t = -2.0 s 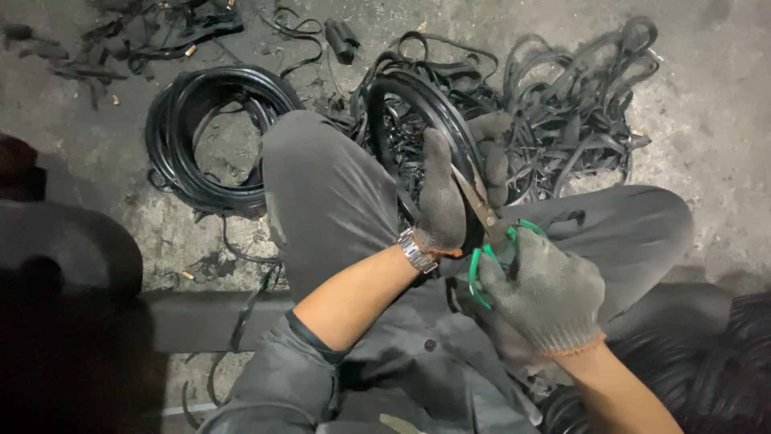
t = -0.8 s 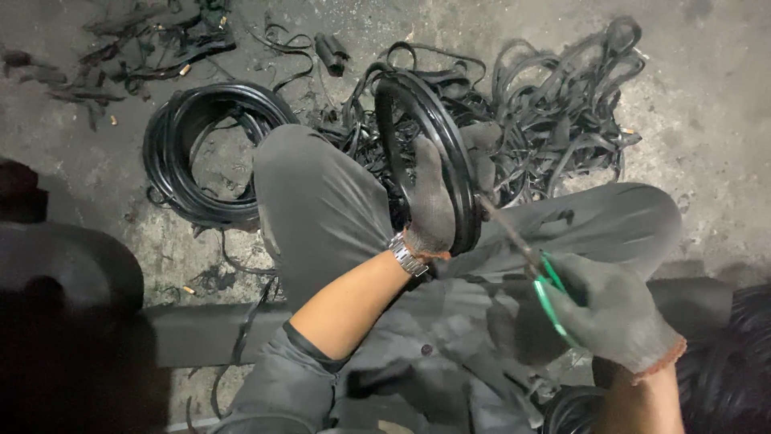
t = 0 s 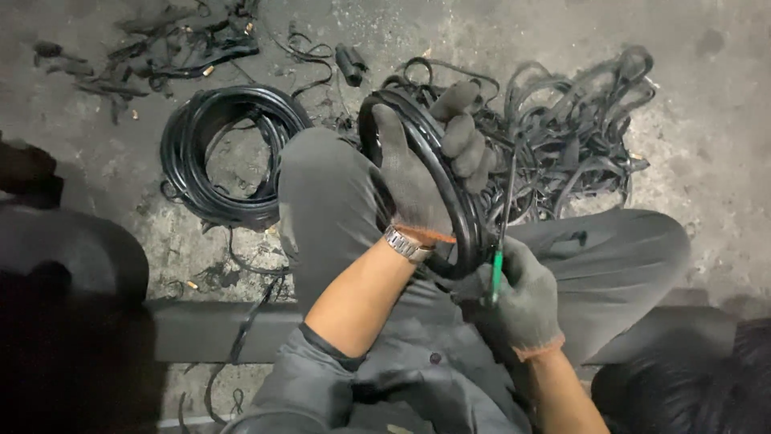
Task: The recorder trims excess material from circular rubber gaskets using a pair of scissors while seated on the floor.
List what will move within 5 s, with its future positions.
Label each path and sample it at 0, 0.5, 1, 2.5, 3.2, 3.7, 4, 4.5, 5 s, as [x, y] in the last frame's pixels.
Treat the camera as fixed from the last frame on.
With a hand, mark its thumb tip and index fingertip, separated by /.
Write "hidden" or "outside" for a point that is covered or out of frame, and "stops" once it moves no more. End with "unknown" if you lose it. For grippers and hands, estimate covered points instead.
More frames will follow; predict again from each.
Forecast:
black rubber ring gasket: [424, 182] [403, 163] [405, 165] [408, 166] [418, 170] [416, 173] [418, 171] [424, 168] [427, 160]
green-handled scissors: [501, 234] [486, 283] [473, 245] [486, 243] [484, 236] [487, 240] [491, 240] [498, 245] [492, 230]
left hand: [382, 112]/[473, 97] [365, 196]/[422, 184] [351, 176]/[413, 164] [375, 116]/[463, 101] [399, 124]/[483, 113] [399, 127]/[482, 116] [403, 131]/[485, 120] [418, 139]/[498, 129] [426, 148]/[500, 135]
right hand: [483, 269]/[496, 242] [479, 306]/[503, 282] [464, 273]/[495, 244] [483, 273]/[508, 244] [475, 267]/[502, 245] [485, 274]/[496, 246] [493, 274]/[499, 254] [491, 272]/[519, 245] [482, 260]/[519, 236]

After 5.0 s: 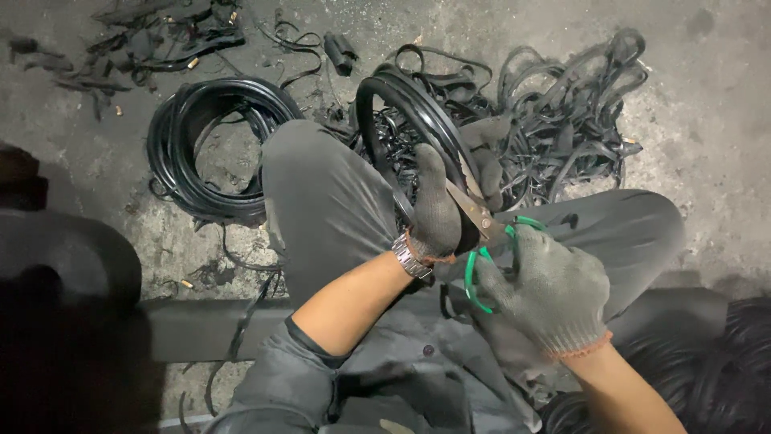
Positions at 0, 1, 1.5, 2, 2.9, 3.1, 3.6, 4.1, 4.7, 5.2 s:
black rubber ring gasket: [420, 160] [419, 162] [430, 162] [427, 163] [437, 169] [444, 173] [420, 186] [398, 167] [388, 165] [397, 165]
green-handled scissors: [488, 230] [501, 229] [502, 237] [501, 228] [607, 255] [550, 232] [508, 236] [480, 278] [464, 245] [466, 247]
left hand: [419, 148]/[495, 133] [432, 150]/[489, 143] [440, 157]/[503, 148] [448, 170]/[502, 160] [449, 166]/[505, 159] [444, 157]/[512, 158] [353, 94]/[459, 78] [353, 106]/[448, 89] [353, 110]/[444, 92] [355, 113]/[445, 93]
right hand: [477, 260]/[515, 236] [497, 259]/[531, 235] [494, 261]/[523, 240] [493, 260]/[528, 234] [589, 268]/[579, 250] [524, 249]/[535, 223] [474, 269]/[482, 245] [477, 300]/[501, 271] [458, 276]/[482, 242] [458, 275]/[483, 245]

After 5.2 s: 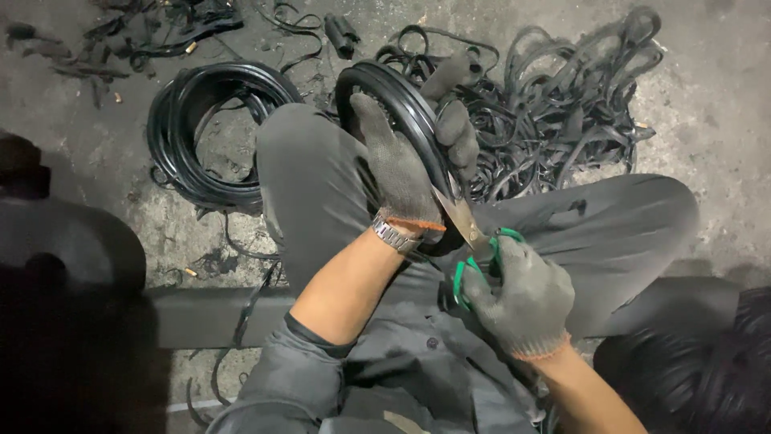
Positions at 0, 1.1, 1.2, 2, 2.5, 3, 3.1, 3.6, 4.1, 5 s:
black rubber ring gasket: [404, 156] [401, 159] [403, 158] [412, 159] [408, 156] [413, 157] [416, 157] [424, 152] [423, 152] [438, 156]
green-handled scissors: [475, 241] [483, 241] [486, 241] [484, 229] [488, 229] [497, 233] [498, 237] [494, 220] [497, 221] [519, 191]
left hand: [360, 101]/[456, 79] [360, 97]/[460, 75] [360, 98]/[460, 76] [384, 107]/[480, 89] [385, 109]/[478, 90] [398, 112]/[485, 97] [401, 113]/[492, 98] [422, 128]/[498, 116] [421, 131]/[498, 115] [417, 132]/[510, 108]
right hand: [466, 270]/[492, 239] [483, 286]/[485, 262] [484, 279]/[497, 252] [478, 268]/[495, 241] [482, 264]/[502, 235] [494, 267]/[511, 239] [493, 267]/[517, 235] [487, 249]/[520, 225] [489, 258]/[511, 232] [488, 226]/[504, 200]

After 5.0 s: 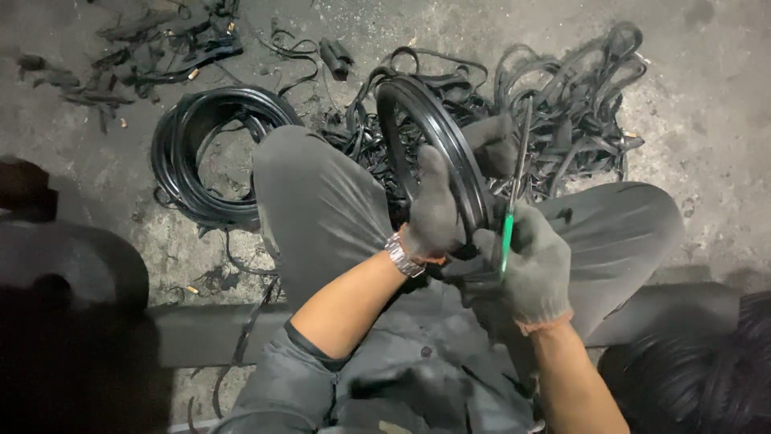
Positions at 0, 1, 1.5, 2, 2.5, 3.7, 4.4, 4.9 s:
black rubber ring gasket: [434, 166] [410, 159] [409, 160] [411, 160] [417, 162] stops
green-handled scissors: [513, 199] [473, 249] [473, 244] [481, 245] [485, 251] [484, 238] [477, 221] [482, 227]
left hand: [413, 144]/[501, 120] [357, 110]/[458, 87] [355, 110]/[453, 90] [359, 109]/[455, 87] [371, 112]/[464, 97] [397, 123]/[476, 116] [395, 128]/[475, 116] [403, 130]/[483, 116]
right hand: [484, 233]/[500, 208] [464, 275]/[499, 246] [467, 276]/[488, 246] [477, 271]/[506, 250] [474, 278]/[498, 253] [477, 270]/[506, 247] [464, 252]/[506, 236] [472, 259]/[508, 243]

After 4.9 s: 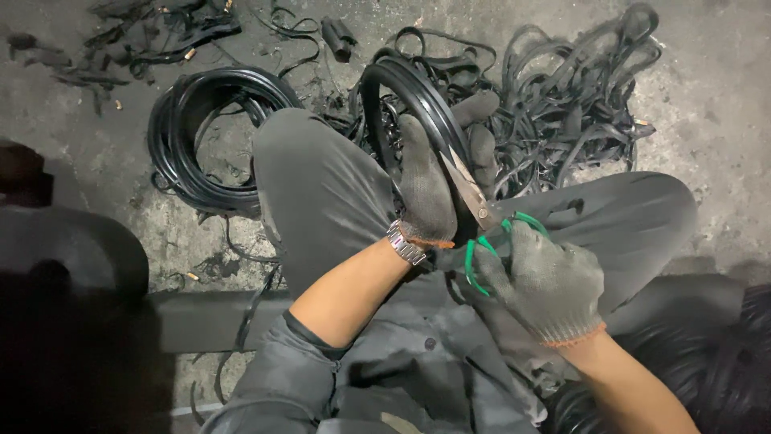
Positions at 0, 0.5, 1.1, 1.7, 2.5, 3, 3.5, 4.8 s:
black rubber ring gasket: [420, 152] [421, 150] [439, 147] [416, 154] [401, 151] [398, 149] [403, 149] [407, 147]
green-handled scissors: [485, 218] [494, 222] [562, 189] [494, 224] [471, 234] [469, 228] [476, 227] [476, 220]
left hand: [402, 118]/[487, 102] [409, 123]/[483, 114] [421, 124]/[497, 116] [348, 95]/[449, 74] [346, 95]/[443, 63] [348, 99]/[440, 64] [350, 94]/[443, 68] [376, 102]/[461, 82]
right hand: [475, 252]/[512, 235] [486, 252]/[521, 238] [532, 204]/[535, 186] [480, 253]/[497, 224] [458, 260]/[493, 233] [462, 268]/[476, 244] [472, 262]/[498, 233] [465, 250]/[497, 231]

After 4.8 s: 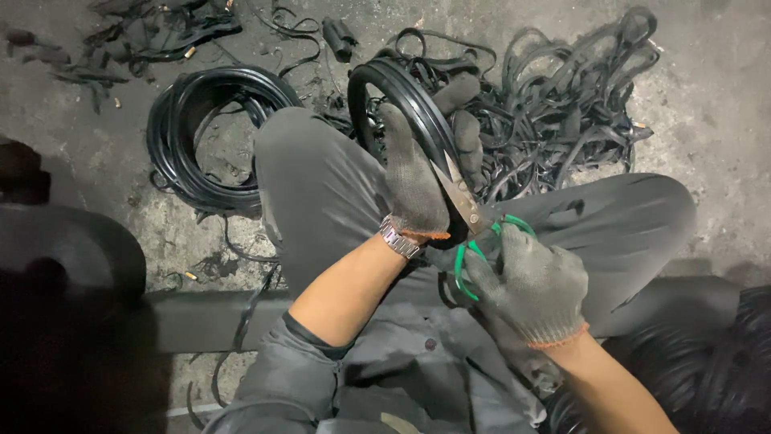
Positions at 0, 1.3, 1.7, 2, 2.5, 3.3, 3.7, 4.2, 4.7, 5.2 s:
black rubber ring gasket: [411, 153] [422, 151] [420, 146] [421, 145] [433, 146] [425, 159] [416, 150] [404, 152] stops
green-handled scissors: [477, 225] [486, 219] [489, 213] [496, 222] [592, 186] [498, 221] [483, 261] [469, 236] [474, 235] [478, 238]
left hand: [382, 107]/[465, 89] [420, 124]/[493, 107] [421, 133]/[489, 123] [425, 132]/[493, 120] [429, 136]/[505, 126] [371, 87]/[466, 70] [361, 93]/[460, 67] [359, 93]/[452, 63] [358, 99]/[447, 64] [364, 100]/[449, 73]
right hand: [466, 255]/[498, 237] [474, 247]/[506, 233] [479, 251]/[513, 234] [490, 254]/[517, 237] [581, 207]/[538, 201] [481, 252]/[497, 225] [473, 287]/[498, 263] [457, 263]/[492, 238] [465, 269]/[492, 247] [474, 275]/[489, 250]

